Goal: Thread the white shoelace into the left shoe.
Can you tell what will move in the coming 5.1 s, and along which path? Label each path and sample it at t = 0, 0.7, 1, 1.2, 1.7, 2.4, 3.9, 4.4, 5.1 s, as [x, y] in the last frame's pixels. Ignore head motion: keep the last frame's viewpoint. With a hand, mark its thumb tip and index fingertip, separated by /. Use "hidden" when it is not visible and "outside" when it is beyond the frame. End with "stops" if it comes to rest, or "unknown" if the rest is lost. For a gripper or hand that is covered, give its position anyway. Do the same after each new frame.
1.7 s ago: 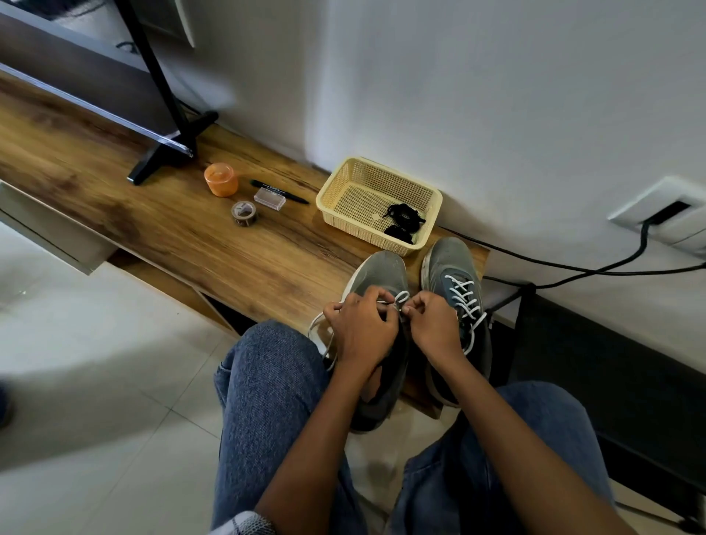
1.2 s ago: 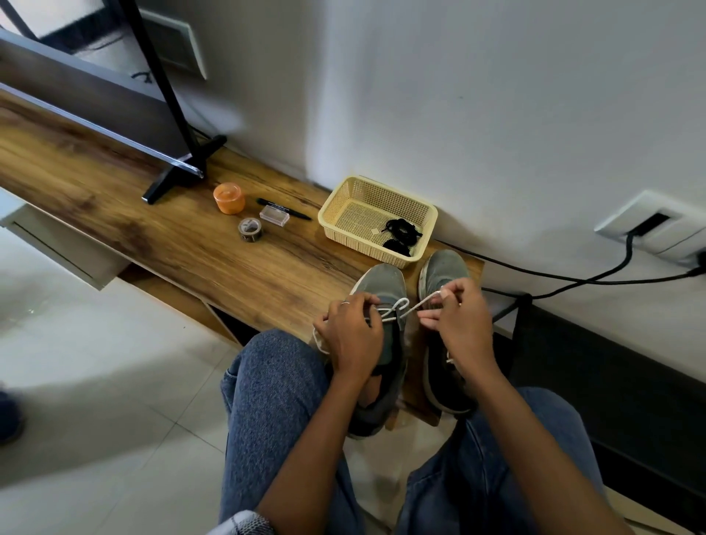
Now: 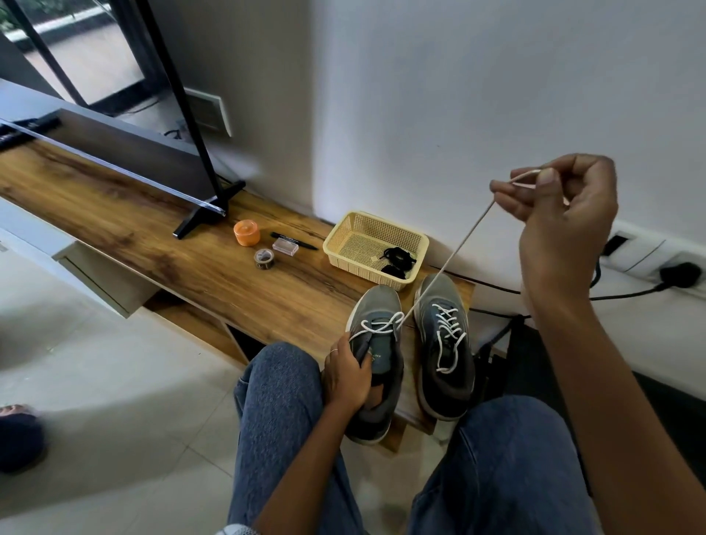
white shoelace: [425, 291] [414, 320] [389, 323] [391, 324] [405, 323] [408, 326] [372, 327] [363, 330] [363, 332]
left hand: [369, 350]/[351, 331] [370, 352]/[361, 337] [370, 345]/[365, 336] [368, 343]/[362, 335] [351, 336]/[355, 340] [360, 338]/[364, 335] [315, 314]/[320, 311] [261, 279]/[267, 274] [283, 297]/[292, 293]
right hand: [559, 168]/[554, 163] [479, 241]/[476, 244] [405, 318]/[401, 322] [406, 338]/[396, 335] [372, 337]/[369, 340] [372, 332]/[374, 340] [398, 355]/[396, 338] [398, 359]/[398, 346] [402, 316]/[399, 302]

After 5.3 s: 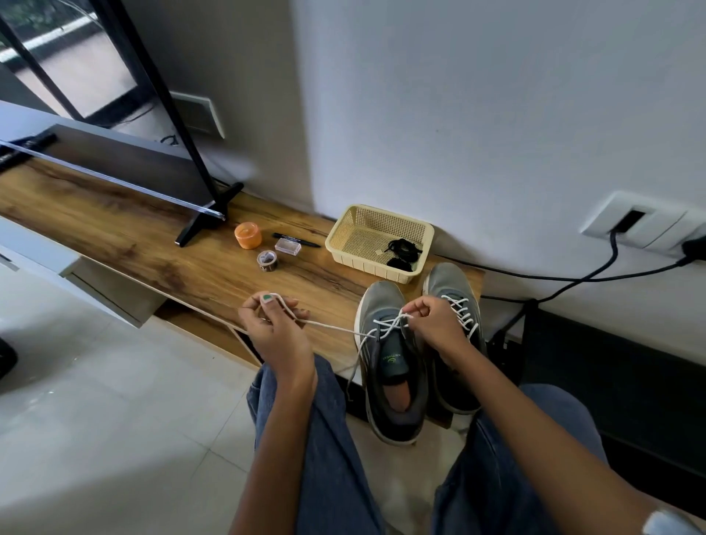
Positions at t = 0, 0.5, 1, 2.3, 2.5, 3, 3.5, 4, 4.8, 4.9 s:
white shoelace: [372, 331] [370, 332] [383, 328] [385, 329] [394, 326] stops
left hand: [261, 297]/[269, 293] [233, 296]/[235, 291] [365, 330]/[362, 327] [354, 233]/[367, 226] [387, 291]/[403, 297] [392, 327]/[389, 325] [400, 329]/[396, 328] [397, 330]/[395, 332] [393, 331]/[397, 336] [395, 334]/[398, 337]
right hand: [410, 323]/[403, 314] [406, 331]/[402, 330] [401, 343]/[405, 331] [409, 344]/[411, 333] [409, 340]/[407, 334] [421, 335]/[408, 328] [417, 337]/[403, 332] [416, 335]/[404, 330] [409, 339]/[406, 347] [411, 340]/[406, 349]

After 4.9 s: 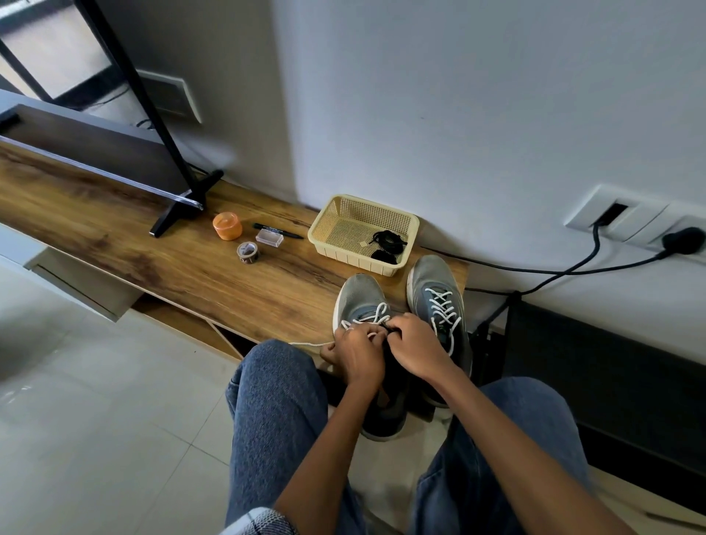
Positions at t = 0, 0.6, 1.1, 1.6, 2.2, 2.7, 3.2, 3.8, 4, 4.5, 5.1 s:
left hand: [378, 328]/[382, 331] [378, 327]/[379, 327] [373, 327]/[380, 331] [377, 331]/[380, 333] [375, 324]/[378, 324] [387, 334]/[372, 321] [373, 348]/[355, 324] [365, 347]/[360, 338] [353, 342]/[354, 336] [338, 346]/[352, 351] [341, 345]/[353, 346]
right hand: [394, 335]/[389, 343] [393, 333]/[390, 331] [393, 338]/[390, 340] [397, 337]/[391, 332] [392, 324]/[390, 332] [422, 312]/[413, 314] [468, 253]/[462, 254] [397, 315]/[390, 314] [383, 341]/[382, 328] [380, 339]/[371, 342] [363, 338]/[363, 345]

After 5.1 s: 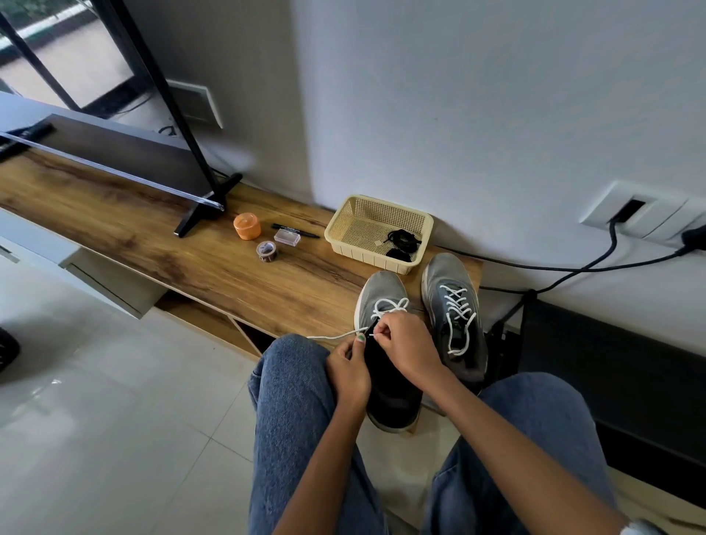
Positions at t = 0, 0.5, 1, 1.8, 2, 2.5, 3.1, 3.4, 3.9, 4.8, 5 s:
left hand: [357, 340]/[370, 340] [359, 338]/[371, 337] [355, 338]/[372, 337] [364, 340]/[371, 341] [350, 336]/[358, 338] [329, 316]/[334, 316] [314, 293]/[324, 291] [341, 328]/[337, 327] [303, 257]/[315, 285] [369, 309]/[374, 298] [392, 332]/[396, 326]
right hand: [379, 333]/[379, 339] [375, 331]/[373, 334] [384, 333]/[379, 340] [390, 338]/[376, 330] [404, 347]/[406, 330] [424, 342]/[422, 340] [419, 341]/[419, 338] [420, 341]/[419, 339] [414, 338]/[417, 338] [415, 335]/[414, 343] [419, 337]/[422, 349]

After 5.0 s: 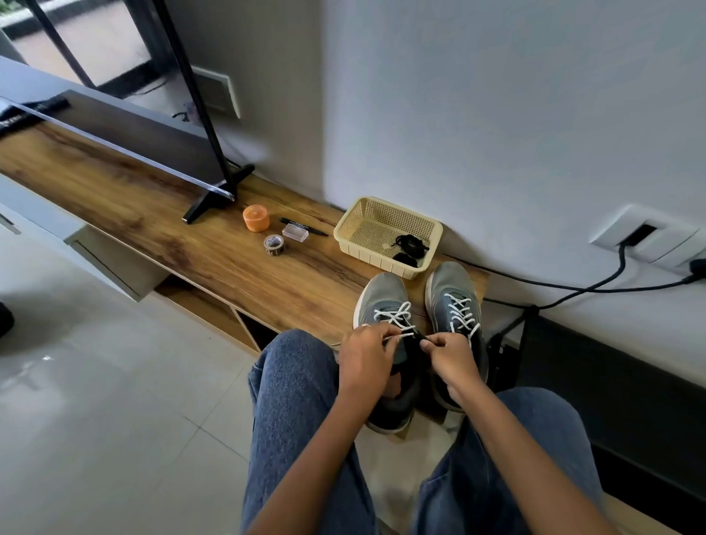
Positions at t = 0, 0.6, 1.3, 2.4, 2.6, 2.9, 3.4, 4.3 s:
left hand: [397, 336]/[401, 330] [408, 345]/[402, 343] [402, 340]/[397, 338] [399, 332]/[398, 338] [397, 331]/[397, 337] [391, 351]/[385, 331] [387, 344]/[367, 318] [371, 341]/[372, 335]
right hand: [422, 343]/[424, 356] [420, 343]/[412, 341] [420, 341]/[413, 338] [410, 333]/[408, 337] [412, 334]/[412, 340] [438, 334]/[429, 334] [483, 296]/[473, 298] [414, 340]/[404, 327]

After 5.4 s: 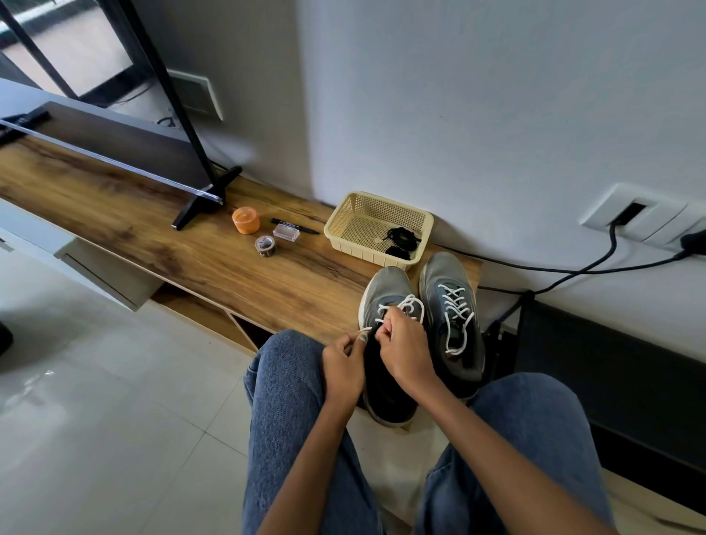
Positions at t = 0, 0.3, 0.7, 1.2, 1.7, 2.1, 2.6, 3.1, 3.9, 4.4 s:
left hand: [361, 337]/[369, 335] [364, 341]/[371, 332] [360, 342]/[368, 333] [364, 339]/[369, 335] [364, 338]/[368, 338] [366, 338]/[371, 337] [370, 337]/[374, 335] [364, 336]/[371, 337] [347, 316]/[354, 305] [339, 287]/[345, 311]
right hand: [387, 327]/[390, 333] [390, 335]/[393, 343] [387, 335]/[401, 333] [384, 331]/[396, 327] [382, 329]/[395, 328] [389, 333]/[402, 335] [389, 346]/[396, 345] [390, 358]/[393, 347] [380, 376]/[390, 368] [380, 377]/[390, 371]

